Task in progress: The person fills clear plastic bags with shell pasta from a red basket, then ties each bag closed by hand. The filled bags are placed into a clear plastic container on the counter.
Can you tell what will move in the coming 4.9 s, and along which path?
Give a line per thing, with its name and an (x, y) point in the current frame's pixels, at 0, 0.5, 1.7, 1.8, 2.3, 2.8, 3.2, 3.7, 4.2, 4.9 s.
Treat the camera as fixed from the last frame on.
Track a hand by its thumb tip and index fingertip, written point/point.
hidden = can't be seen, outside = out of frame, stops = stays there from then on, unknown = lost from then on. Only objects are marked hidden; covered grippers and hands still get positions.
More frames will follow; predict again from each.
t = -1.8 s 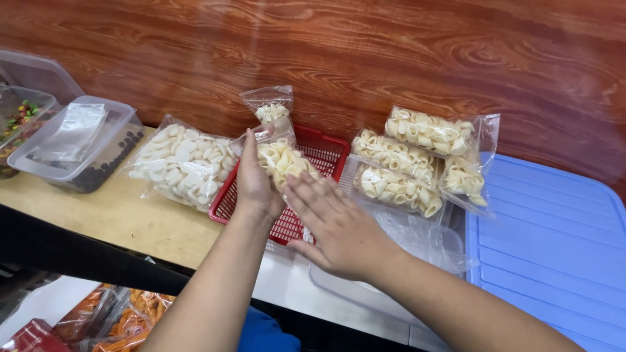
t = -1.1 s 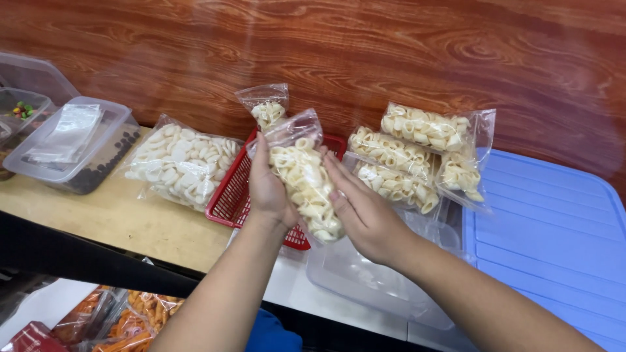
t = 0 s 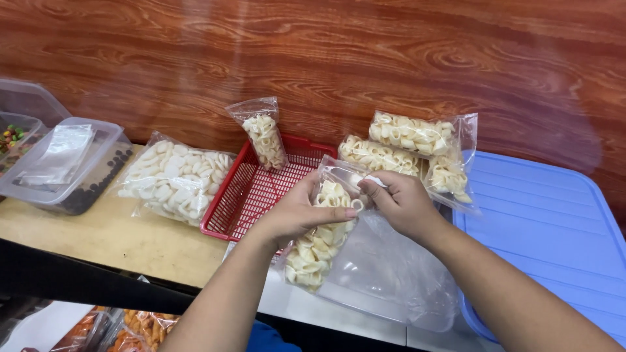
clear bag of shell pasta: (323, 227) (323, 250) (434, 157) (430, 160) (404, 182) (390, 207) (378, 200) stops
clear bag of shell pasta: (262, 135) (262, 135) (262, 135) (262, 135) (262, 135) (262, 135) (262, 135) (264, 135) (267, 139) (301, 210)
crumpled white tissue: (373, 182) (363, 196) (499, 154) (495, 156) (457, 158) (441, 164) (346, 183) (279, 150) (278, 121) (351, 188)
left hand: (355, 217)/(348, 185) (356, 249)/(351, 214) (388, 193)/(365, 147) (389, 197)/(368, 149) (374, 229)/(363, 179) (356, 232)/(351, 192) (326, 198)/(318, 179) (286, 190)/(271, 190) (277, 178)/(255, 170) (307, 178)/(306, 164)
right hand: (362, 182)/(359, 191) (345, 195)/(335, 189) (482, 148)/(476, 160) (477, 148)/(470, 159) (437, 155)/(444, 150) (424, 166)/(430, 149) (352, 178)/(337, 170) (276, 128)/(289, 121) (269, 119)/(280, 125) (344, 170)/(337, 167)

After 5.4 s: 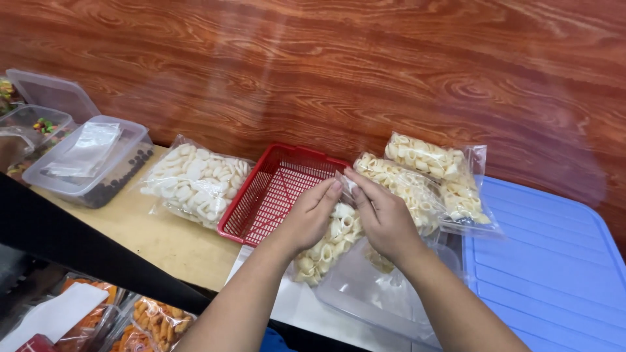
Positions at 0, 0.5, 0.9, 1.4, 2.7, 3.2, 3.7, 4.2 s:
clear bag of shell pasta: (331, 237) (322, 238) (317, 236) (316, 231) (300, 190) (315, 209) (307, 206) (308, 224)
crumpled white tissue: (349, 186) (363, 198) (375, 213) (366, 197) hidden (330, 167) (318, 225) (340, 173)
left hand: (339, 183)/(358, 191) (344, 189)/(349, 210) (336, 184)/(341, 207) (330, 177)/(343, 193) (268, 151)/(289, 159) (294, 154)/(309, 152) (273, 153)/(286, 151) (312, 169)/(332, 177)
right hand: (357, 191)/(345, 171) (351, 204)/(350, 187) (364, 220)/(362, 211) (365, 206)/(357, 183) (302, 255)/(288, 240) (335, 175)/(329, 157) (319, 234)/(316, 212) (347, 179)/(343, 158)

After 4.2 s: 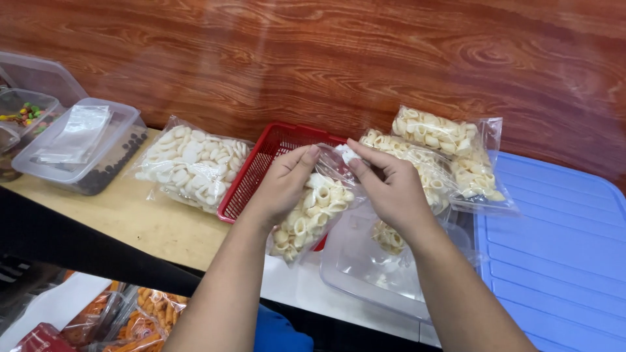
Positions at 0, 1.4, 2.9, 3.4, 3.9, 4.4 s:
clear bag of shell pasta: (313, 207) (312, 199) (308, 180) (293, 182) (305, 180) (328, 160)
crumpled white tissue: (347, 154) (319, 147) (358, 232) (325, 247) (293, 261) (293, 261)
left hand: (317, 149)/(338, 157) (309, 135)/(351, 132) (294, 134)/(328, 142) (280, 139)/(292, 118) (325, 152)/(293, 114) (350, 177)/(305, 119)
right hand: (355, 160)/(350, 137) (318, 181)/(311, 156) (350, 226)/(340, 226) (294, 276)/(291, 272) (307, 288)/(310, 283) (334, 165)/(339, 153)

